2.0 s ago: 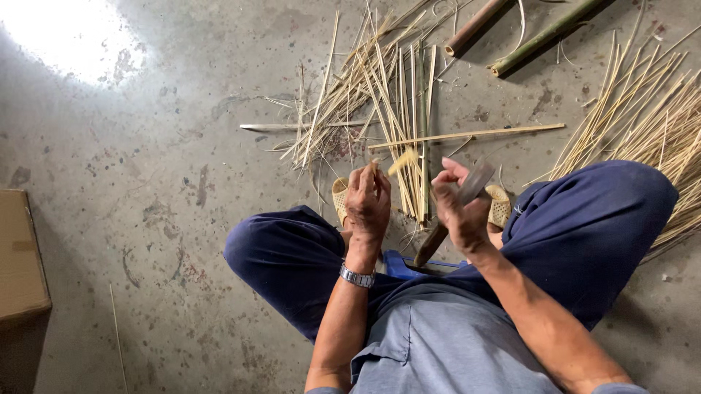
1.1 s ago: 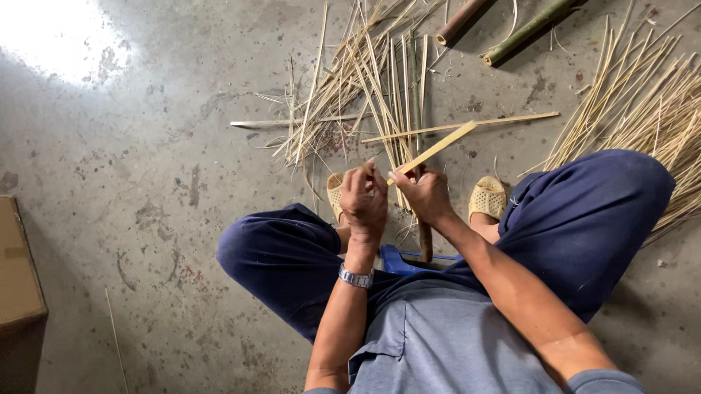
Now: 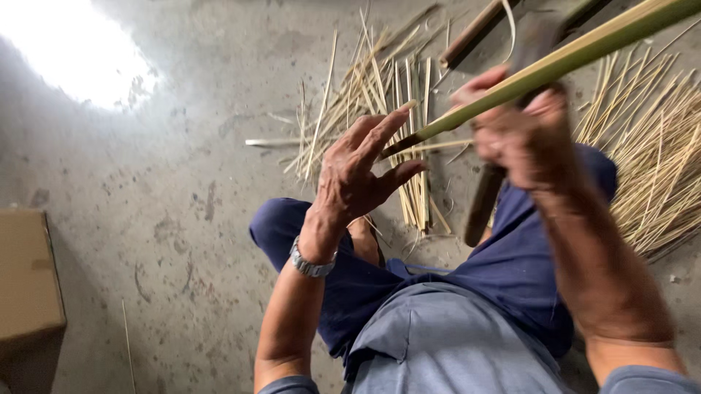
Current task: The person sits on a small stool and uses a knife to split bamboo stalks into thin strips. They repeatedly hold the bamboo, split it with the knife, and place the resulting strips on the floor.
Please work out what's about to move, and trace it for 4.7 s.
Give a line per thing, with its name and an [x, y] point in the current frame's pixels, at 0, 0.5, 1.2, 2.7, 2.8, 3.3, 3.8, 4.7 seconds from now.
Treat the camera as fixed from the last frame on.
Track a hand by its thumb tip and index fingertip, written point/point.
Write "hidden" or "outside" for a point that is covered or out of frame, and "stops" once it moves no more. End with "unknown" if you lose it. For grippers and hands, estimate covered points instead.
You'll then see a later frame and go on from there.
wooden-handled knife: [509, 137] [566, 118] [496, 167] [441, 208] [449, 209] [467, 215] [479, 210] [468, 170]
green-backed bamboo strip: [537, 77] [523, 59] [400, 153] [357, 219] [353, 222] [352, 226] [349, 217] [429, 157]
left hand: [421, 164]/[400, 105] [360, 162]/[364, 145] [274, 175]/[289, 159] [307, 195]/[315, 173] [282, 201]/[289, 175] [248, 195]/[251, 168] [224, 179]/[228, 152] [401, 174]/[407, 165]
right hand: [482, 96]/[471, 98] [539, 28]/[512, 51] [487, 114]/[471, 129] [416, 183]/[406, 189] [426, 180]/[417, 186] [448, 178]/[441, 184] [465, 170]/[458, 177] [432, 131]/[436, 149]

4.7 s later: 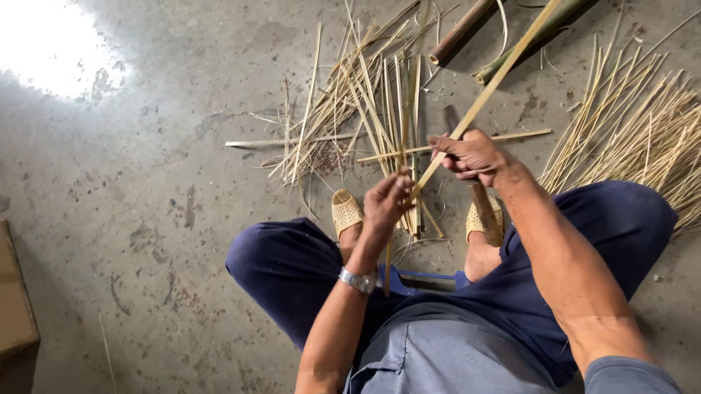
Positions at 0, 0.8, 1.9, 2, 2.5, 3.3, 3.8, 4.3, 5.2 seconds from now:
wooden-handled knife: [473, 181] [431, 230] [430, 253] [431, 255] [431, 255] [485, 246] [463, 276] [451, 259] [476, 237]
green-backed bamboo strip: [433, 166] [374, 165] [372, 188] [372, 188] [367, 180] [316, 157] [311, 166] stops
pale flat bamboo strip: [455, 146] [455, 146] [455, 146] [455, 146] [455, 146] [455, 146] [455, 146] [460, 145] [508, 63]
left hand: [401, 183]/[408, 173] [372, 169]/[375, 165] [362, 184]/[367, 180] [362, 182]/[366, 177] [363, 175]/[367, 171] [328, 161]/[329, 160] [374, 190]/[371, 180] [377, 176]/[375, 160] [405, 177]/[403, 177]
right hand: [436, 139]/[439, 157] [392, 214]/[397, 216] [396, 234]/[402, 240] [392, 239]/[399, 240] [398, 242]/[405, 244] [458, 211]/[448, 213] [434, 253]/[433, 254] [426, 250]/[433, 253] [464, 191]/[467, 170]

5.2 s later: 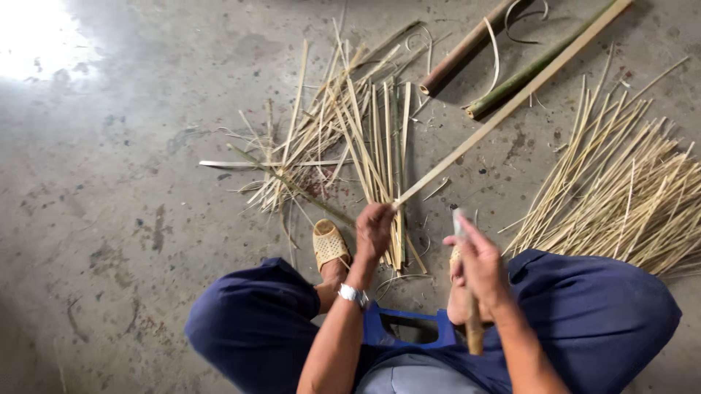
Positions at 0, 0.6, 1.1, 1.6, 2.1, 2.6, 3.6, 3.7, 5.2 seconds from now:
wooden-handled knife: [468, 285] [488, 300] [461, 295] [436, 343] [429, 347] [418, 375] [409, 372] [409, 370] [413, 375]
pale flat bamboo strip: [509, 106] [563, 231] [361, 286] [385, 274] [391, 295] [384, 316] [394, 317] [394, 317] [403, 328]
left hand: [395, 209]/[393, 208] [449, 313]/[431, 260] [370, 301]/[367, 289] [378, 288]/[381, 277] [387, 328]/[393, 295] [375, 343]/[376, 325] [382, 347]/[384, 331] [382, 347]/[384, 331] [387, 358]/[387, 345]
right hand: [458, 237]/[459, 210] [453, 271]/[457, 255] [427, 267]/[448, 221] [400, 328]/[390, 309] [391, 336]/[391, 325] [399, 376]/[394, 350] [397, 377]/[382, 347] [398, 377]/[382, 345] [403, 379]/[402, 368]

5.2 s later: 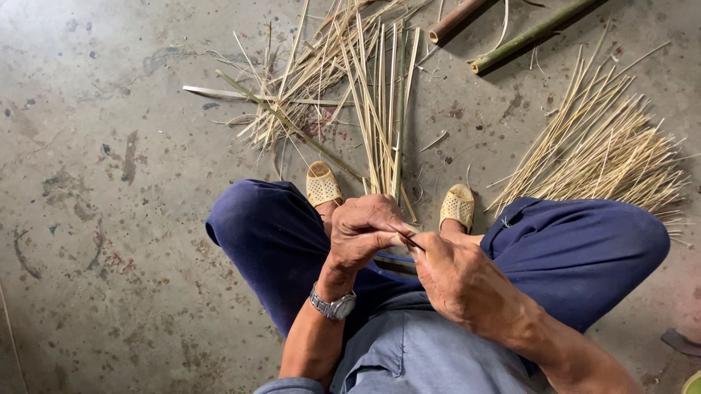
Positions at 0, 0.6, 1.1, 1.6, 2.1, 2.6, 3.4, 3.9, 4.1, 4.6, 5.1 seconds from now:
wooden-handled knife: [427, 252] [435, 246] [452, 255] [462, 266] [447, 249] [446, 243] [466, 242] [496, 287] [461, 276] [452, 258] [451, 253]
pale flat bamboo strip: [403, 236] [409, 231] [413, 235] [412, 234] [411, 227] [410, 221] [423, 212] [325, 229] [339, 227] [313, 229] [327, 221]
left hand: [403, 240]/[402, 231] [411, 238]/[405, 230] [413, 240]/[406, 234] [410, 237]/[403, 233] [409, 231]/[403, 226] [408, 229]/[401, 223] [425, 212]/[420, 168] [492, 242]/[453, 133] [462, 200]/[424, 135] [429, 176]/[398, 151] [415, 157]/[394, 149]
right hand: [416, 259]/[419, 244] [425, 256]/[437, 251] [434, 262]/[446, 250] [425, 259]/[437, 253] [421, 244]/[429, 240] [428, 240]/[436, 236] [433, 236]/[429, 217] [472, 258]/[445, 238] [443, 230]/[420, 212] [438, 205]/[422, 204] [441, 195]/[424, 187]

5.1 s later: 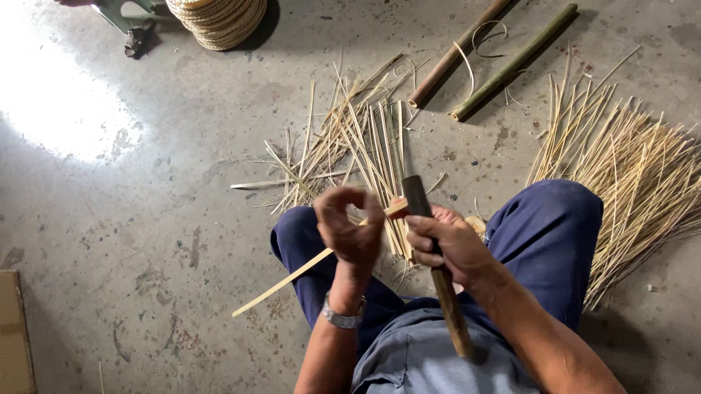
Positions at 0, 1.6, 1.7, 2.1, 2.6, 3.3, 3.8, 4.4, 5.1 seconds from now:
wooden-handled knife: [437, 266] hidden [331, 47] [326, 54] [301, 84] [339, 70] [322, 121] [319, 156] [375, 180]
pale flat bamboo strip: [323, 255] [208, 159] [186, 6] [252, 135] [199, 136] [205, 159] [224, 164] [228, 207] [250, 214]
left hand: [372, 189]/[352, 186] outside outside outside outside/[94, 5] [49, 128]/[55, 90] [142, 137]/[138, 96] [158, 205]/[146, 175] [131, 241]/[136, 207]

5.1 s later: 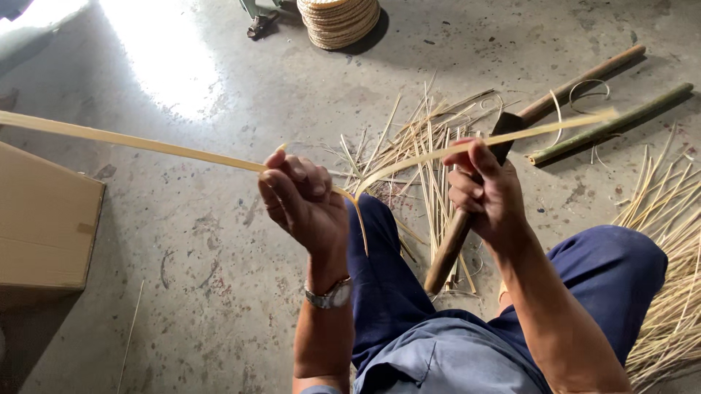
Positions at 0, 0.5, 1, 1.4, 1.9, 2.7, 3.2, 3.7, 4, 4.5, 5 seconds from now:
wooden-handled knife: [473, 202] [431, 205] [440, 223] [442, 224] [417, 242] [437, 246] [414, 258] [417, 261] [423, 260] [474, 257] [469, 267]
pale flat bamboo strip: [359, 193] [388, 193] [376, 211] [383, 216] [386, 216] [381, 233] [393, 228] [377, 245] [373, 246] [348, 185] [386, 183]
left hand: [270, 179]/[283, 155] [347, 168]/[354, 149] [326, 190]/[330, 176] [313, 196]/[326, 180] [357, 198]/[366, 185] [325, 213]/[339, 199] [374, 219]/[384, 208] [348, 229]/[362, 220] [344, 224]/[360, 215] [355, 186]/[363, 168] [409, 203]/[407, 188]
right hand: [479, 147]/[454, 146] [398, 178]/[406, 198] [419, 181]/[413, 187] [414, 193]/[406, 196] [387, 215]/[386, 220] [413, 212]/[410, 220] [385, 229]/[387, 241] [391, 228]/[392, 246] [398, 227]/[397, 238] [445, 228]/[438, 237] [438, 241]/[441, 251]

